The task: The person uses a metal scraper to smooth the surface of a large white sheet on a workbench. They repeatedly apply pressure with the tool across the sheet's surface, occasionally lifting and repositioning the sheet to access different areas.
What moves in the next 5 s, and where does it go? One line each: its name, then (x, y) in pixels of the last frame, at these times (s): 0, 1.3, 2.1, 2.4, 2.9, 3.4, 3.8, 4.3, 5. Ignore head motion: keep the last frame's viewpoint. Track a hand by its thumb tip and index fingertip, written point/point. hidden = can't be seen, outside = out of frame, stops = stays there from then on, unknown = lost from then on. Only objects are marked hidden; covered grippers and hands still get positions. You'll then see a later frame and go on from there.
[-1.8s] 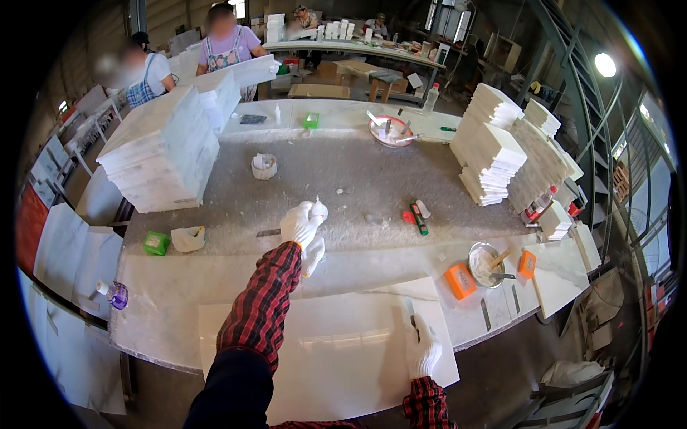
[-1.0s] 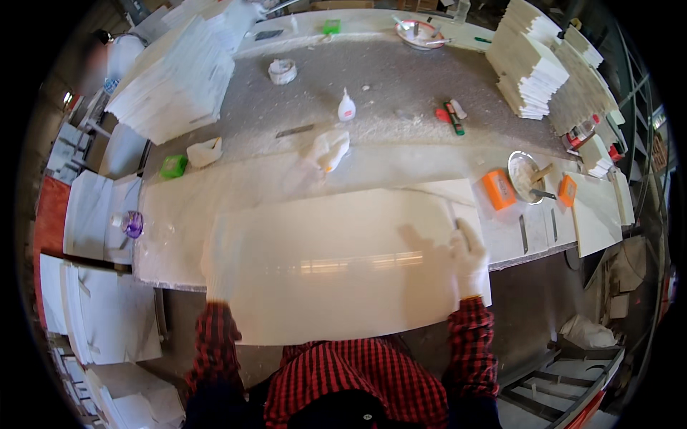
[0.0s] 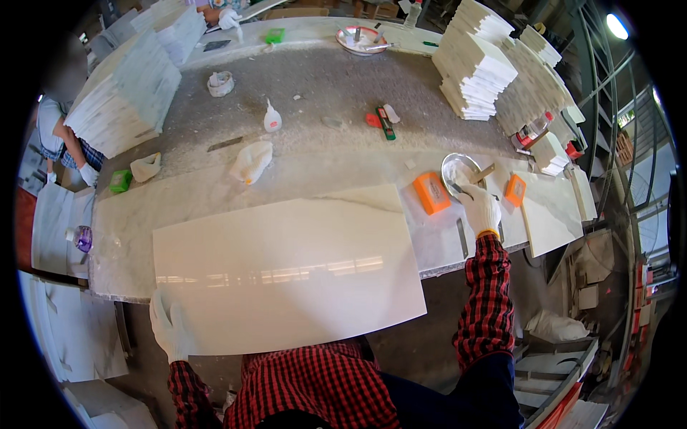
large white marble sheet: (288, 273) (268, 274) (278, 274) (278, 272) (277, 271) (257, 280) (257, 280) (257, 280) (269, 277)
metal scraper blade: (459, 190) (268, 261) (383, 264) (380, 265) (378, 265) (246, 216) (307, 226) (339, 245) (390, 262)
left hand: (172, 308)/(156, 293) (182, 309)/(160, 291) (200, 275)/(202, 246) (219, 256)/(226, 232) (201, 241)/(216, 223) (193, 265)/(213, 245) (169, 281)/(184, 263) (190, 288)/(185, 264) (219, 306)/(207, 267)
right hand: (463, 195)/(465, 189) (280, 271)/(276, 256) (381, 282)/(392, 271) (379, 282)/(390, 271) (378, 281)/(389, 270) (255, 241)/(245, 240) (309, 245)/(299, 247) (337, 269)/(344, 257) (392, 283)/(396, 270)

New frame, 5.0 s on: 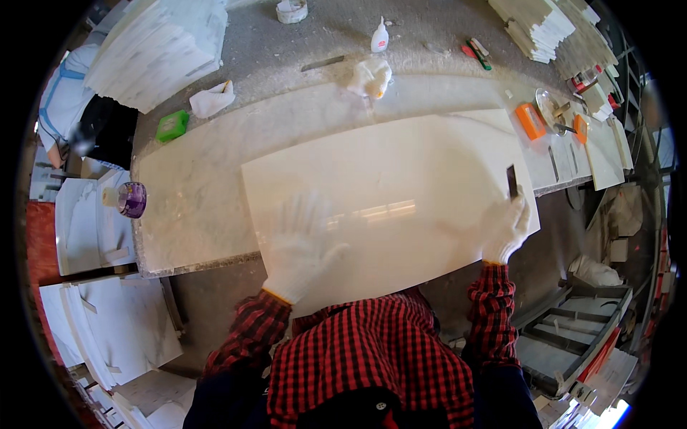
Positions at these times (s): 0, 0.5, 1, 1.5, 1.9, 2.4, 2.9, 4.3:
large white marble sheet: (392, 204) (401, 199) (403, 197) (404, 198) (401, 194) (389, 196) stops
metal scraper blade: (512, 181) (514, 189) (512, 188) (512, 188) (532, 197) (539, 187) (494, 156) (359, 193)
left hand: (343, 246)/(324, 200) (382, 218)/(370, 166) (385, 202)/(383, 157) (386, 164)/(377, 131) (461, 212)/(456, 175) (316, 229)/(301, 221) (321, 255)/(296, 238) (324, 256)/(333, 229)
right hand: (519, 200)/(515, 190) (522, 209)/(521, 199) (520, 207)/(519, 198) (520, 207)/(516, 198) (540, 214)/(529, 205) (552, 203)/(539, 196) (514, 168)/(494, 168) (388, 194)/(373, 189)

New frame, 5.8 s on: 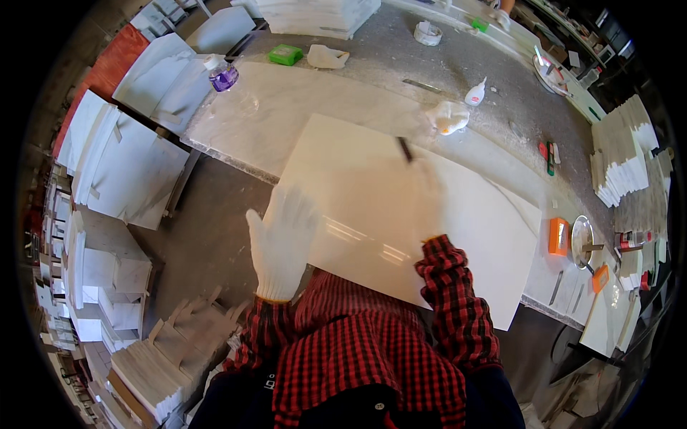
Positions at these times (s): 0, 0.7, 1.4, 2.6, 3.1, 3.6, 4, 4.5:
metal scraper blade: (405, 149) (454, 183) (407, 179) (405, 190) (407, 198) (402, 206) (355, 208) (490, 217)
left hand: (251, 211)/(285, 187) (389, 251)/(376, 211) (385, 210)/(392, 173) (380, 215)/(399, 184) (377, 214)/(400, 191) (378, 206)/(395, 181) (362, 211)/(341, 171) (405, 246)/(410, 226)
right hand: (405, 175)/(402, 169) (468, 195)/(466, 192) (415, 183)/(411, 176) (416, 198)/(406, 183) (420, 210)/(410, 192) (414, 218)/(413, 205) (378, 240)/(376, 223) (482, 238)/(485, 224)

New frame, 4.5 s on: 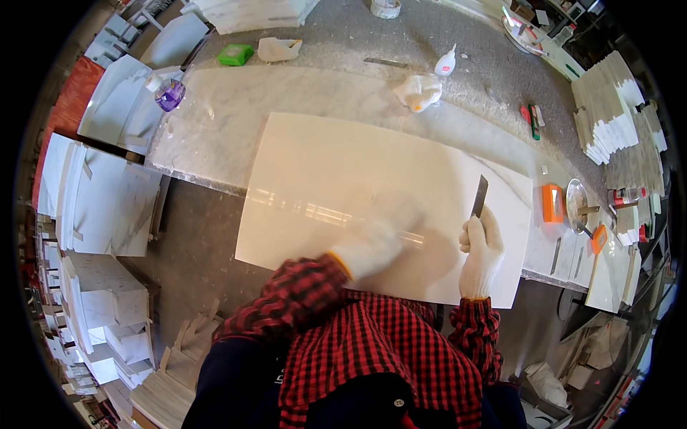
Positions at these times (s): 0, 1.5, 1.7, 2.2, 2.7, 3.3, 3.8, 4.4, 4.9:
metal scraper blade: (480, 196) (402, 260) (406, 275) (377, 282) (349, 242) (398, 206) (273, 208) (331, 242) (391, 260)
left hand: (393, 238)/(395, 216) (252, 216)/(237, 203) (252, 215)/(236, 202) (252, 208)/(238, 197) (257, 209)/(267, 211) (257, 219)/(270, 224) (256, 222)/(266, 232) (253, 212)/(269, 217) (250, 239)/(252, 234)
right hand: (474, 220)/(476, 204) (412, 278)/(410, 258) (413, 293)/(417, 275) (385, 302)/(389, 286) (355, 267)/(364, 249) (390, 229)/(407, 212) (289, 237)/(289, 211) (328, 266)/(340, 250) (375, 279)/(391, 266)

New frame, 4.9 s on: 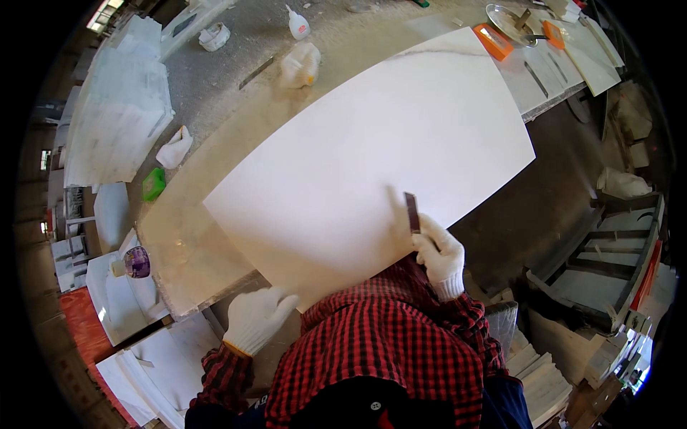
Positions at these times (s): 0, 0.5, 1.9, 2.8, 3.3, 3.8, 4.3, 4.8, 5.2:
metal scraper blade: (412, 212) (456, 198) (455, 194) (418, 186) (333, 147) (347, 118) (286, 140) (319, 108) (406, 68)
left hand: (294, 304)/(292, 298) (301, 149)/(309, 133) (198, 249)/(179, 230) (210, 192)/(253, 145) (259, 187)/(317, 150) (292, 189)/(333, 157) (265, 178)/(310, 148) (294, 189)/(334, 167) (296, 207)/(322, 176)
right hand: (415, 239)/(417, 218) (453, 220)/(453, 203) (455, 216)/(454, 198) (421, 217)/(422, 193) (354, 181)/(346, 178) (351, 149)/(339, 149) (305, 167)/(302, 158) (328, 135)/(329, 127) (408, 96)/(409, 93)

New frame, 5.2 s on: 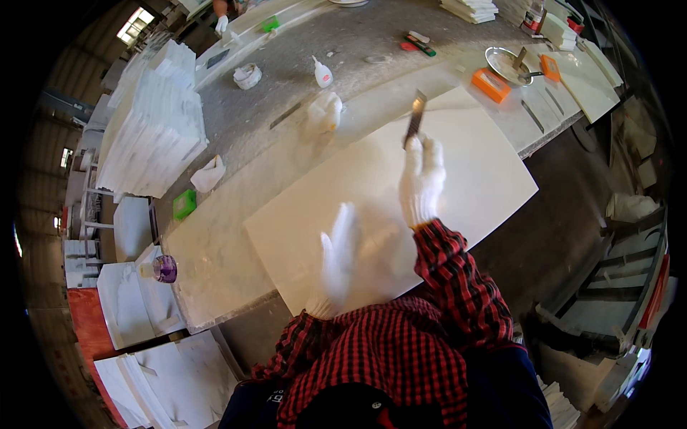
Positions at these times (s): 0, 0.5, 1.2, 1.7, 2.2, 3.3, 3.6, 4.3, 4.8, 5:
metal scraper blade: (414, 118) (483, 175) hidden hidden hidden (404, 146) hidden hidden hidden (444, 275)
left hand: (319, 233)/(342, 210) (305, 218)/(325, 229) (339, 229)/(331, 208) (351, 216)/(347, 175) (299, 244)/(287, 209) (225, 346)/(220, 313) (227, 393)/(213, 366) (241, 420)/(227, 397) (317, 307)/(300, 289) (347, 276)/(333, 250)
right hand: (416, 143)/(417, 140) (479, 196)/(476, 192) (519, 78)/(513, 76) (361, 235)/(343, 198) (289, 231)/(276, 200) (382, 181)/(379, 157) (348, 337)/(331, 325) (277, 373)/(271, 368) (373, 332)/(381, 322) (451, 277)/(458, 276)

